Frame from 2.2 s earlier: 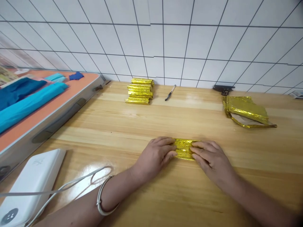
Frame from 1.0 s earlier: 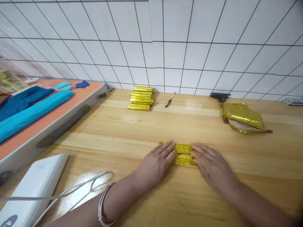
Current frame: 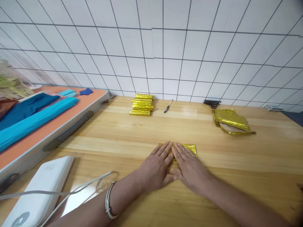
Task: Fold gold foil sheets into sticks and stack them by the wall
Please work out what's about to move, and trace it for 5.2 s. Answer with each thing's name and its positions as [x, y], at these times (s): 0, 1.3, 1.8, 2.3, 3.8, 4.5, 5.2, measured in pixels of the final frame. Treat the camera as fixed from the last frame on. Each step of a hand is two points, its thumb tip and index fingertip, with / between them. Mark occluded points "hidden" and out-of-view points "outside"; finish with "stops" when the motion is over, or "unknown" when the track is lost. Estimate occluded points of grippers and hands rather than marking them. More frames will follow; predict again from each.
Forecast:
folded gold foil sheet: [179, 153] [172, 163] [170, 153] [172, 153] [171, 155] [172, 147] [171, 144]
left hand: [177, 178]/[178, 150] [173, 203]/[173, 175] [174, 206]/[179, 169] [185, 212]/[183, 168] outside/[183, 176] [189, 193]/[185, 167] [191, 196]/[187, 167]
right hand: [171, 169]/[173, 148] [175, 158]/[172, 143] [169, 151]/[162, 139] [163, 148]/[159, 136] [156, 132]/[155, 124] [154, 130]/[152, 121] [159, 119]/[158, 118]

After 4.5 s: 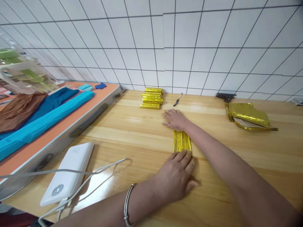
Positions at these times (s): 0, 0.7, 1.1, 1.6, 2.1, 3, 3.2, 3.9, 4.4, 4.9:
left hand: [201, 185]/[197, 160] [204, 187]/[198, 160] [205, 191]/[198, 160] [203, 190]/[198, 162] [184, 187]/[183, 155] [179, 158]/[181, 153] [181, 157]/[183, 148] [189, 167]/[190, 147] stops
right hand: [164, 122]/[163, 114] [170, 111]/[169, 111] [176, 142]/[174, 128] [174, 136]/[169, 123] unknown

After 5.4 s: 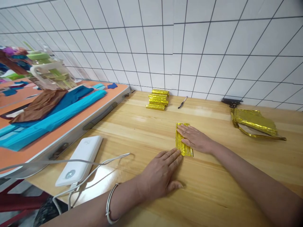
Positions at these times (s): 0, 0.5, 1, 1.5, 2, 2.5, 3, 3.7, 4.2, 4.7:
left hand: [185, 188]/[185, 157] [179, 145]/[182, 140] [181, 146]/[181, 129] [179, 152]/[182, 127] [178, 153]/[181, 128] unknown

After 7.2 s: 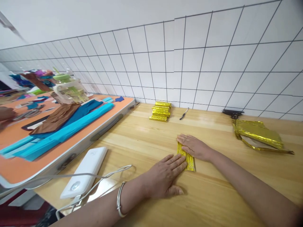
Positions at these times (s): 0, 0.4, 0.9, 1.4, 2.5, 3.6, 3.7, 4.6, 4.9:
left hand: [185, 196]/[189, 165] [186, 190]/[189, 169] [202, 202]/[196, 170] [205, 203]/[196, 172] [203, 206]/[193, 170] [202, 203]/[193, 170] [202, 204]/[193, 170] [204, 205]/[192, 180] [203, 207]/[191, 180]
right hand: [183, 148]/[176, 140] [182, 149]/[176, 140] [182, 149]/[177, 139] [178, 137]/[177, 127] [173, 135]/[171, 127] [179, 149]/[173, 138] [179, 149]/[173, 138] [177, 136]/[174, 128] [182, 130]/[179, 126]

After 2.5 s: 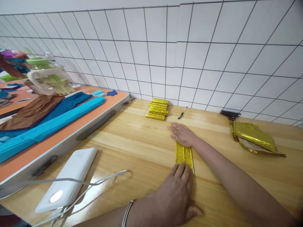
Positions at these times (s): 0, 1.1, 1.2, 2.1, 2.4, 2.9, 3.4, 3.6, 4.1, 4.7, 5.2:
left hand: [206, 215]/[193, 175] [204, 212]/[193, 174] [205, 212]/[193, 175] [206, 214]/[192, 185] [205, 216]/[191, 184] [196, 199]/[193, 181] [175, 169]/[181, 173] [176, 169]/[182, 174] [176, 173]/[184, 174] [180, 177]/[186, 172] [180, 174]/[185, 172]
right hand: [172, 136]/[169, 127] [178, 151]/[172, 138] [178, 151]/[172, 138] [176, 136]/[173, 128] [182, 131]/[178, 126] [199, 171]/[191, 166] [200, 176]/[191, 171] [199, 176]/[191, 172] [200, 174]/[192, 172] [200, 170]/[192, 168] [201, 168]/[194, 165]

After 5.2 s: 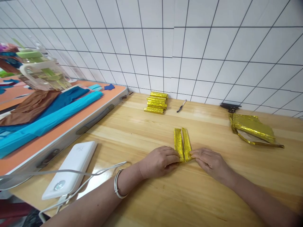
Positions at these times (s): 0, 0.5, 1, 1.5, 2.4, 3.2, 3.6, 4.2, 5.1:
left hand: [177, 165]/[182, 163] [177, 162]/[179, 162] [177, 164]/[180, 163] [176, 167]/[179, 162] [176, 160]/[178, 162] [177, 161]/[177, 163] [178, 159]/[175, 163] [177, 159]/[174, 161] [190, 186]/[186, 174]
right hand: [198, 159]/[191, 156] [196, 164]/[190, 161] [197, 164]/[190, 162] [196, 164]/[190, 162] [196, 161]/[192, 161] [195, 162]/[192, 162] [194, 161]/[193, 163] [195, 162]/[195, 164] [196, 160]/[197, 160]

